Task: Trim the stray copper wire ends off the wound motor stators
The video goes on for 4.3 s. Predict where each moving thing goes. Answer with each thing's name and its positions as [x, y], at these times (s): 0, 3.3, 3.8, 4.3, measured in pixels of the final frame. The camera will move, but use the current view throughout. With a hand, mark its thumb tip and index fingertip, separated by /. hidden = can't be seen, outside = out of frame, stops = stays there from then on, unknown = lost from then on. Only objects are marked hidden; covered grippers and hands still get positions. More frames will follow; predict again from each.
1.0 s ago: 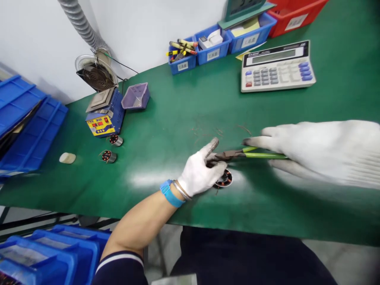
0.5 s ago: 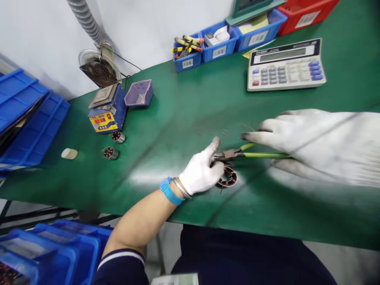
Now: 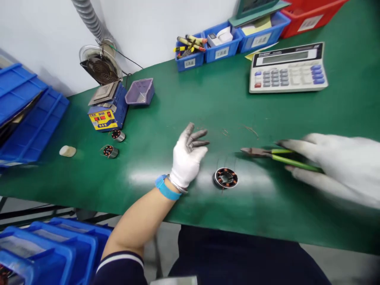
copper-wound motor stator: [226, 178] [242, 195] [246, 193] [238, 183]
left hand: [245, 144]/[230, 122] [286, 207]/[265, 179] [287, 220]/[273, 175] [288, 201]/[267, 176]

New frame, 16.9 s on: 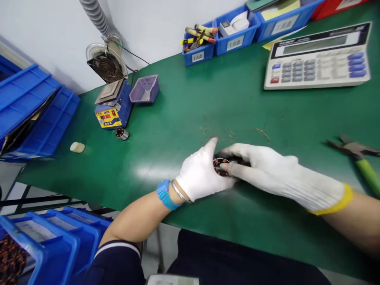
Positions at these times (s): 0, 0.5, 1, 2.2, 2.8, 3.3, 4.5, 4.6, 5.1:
copper-wound motor stator: [222, 166] [222, 171] [223, 172] [221, 170] [213, 164] stops
left hand: [267, 175]/[249, 136] [271, 176]/[241, 128] [268, 179]/[242, 126] [259, 175]/[250, 129] [249, 169]/[251, 134] [251, 170]/[254, 145] [250, 169]/[251, 143] [251, 169]/[250, 143] [251, 172]/[252, 156]

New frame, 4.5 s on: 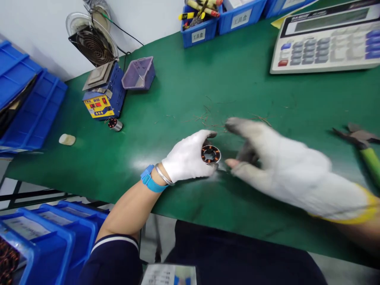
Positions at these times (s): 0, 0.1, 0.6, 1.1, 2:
left hand: [249, 160]/[251, 133] [250, 160]/[250, 133] [251, 163]/[252, 147] [256, 159]/[254, 155] [259, 165]/[253, 134]
right hand: [266, 152]/[264, 123] [259, 156]/[250, 139] [270, 161]/[261, 158] [280, 156]/[268, 153] [255, 159]/[270, 165]

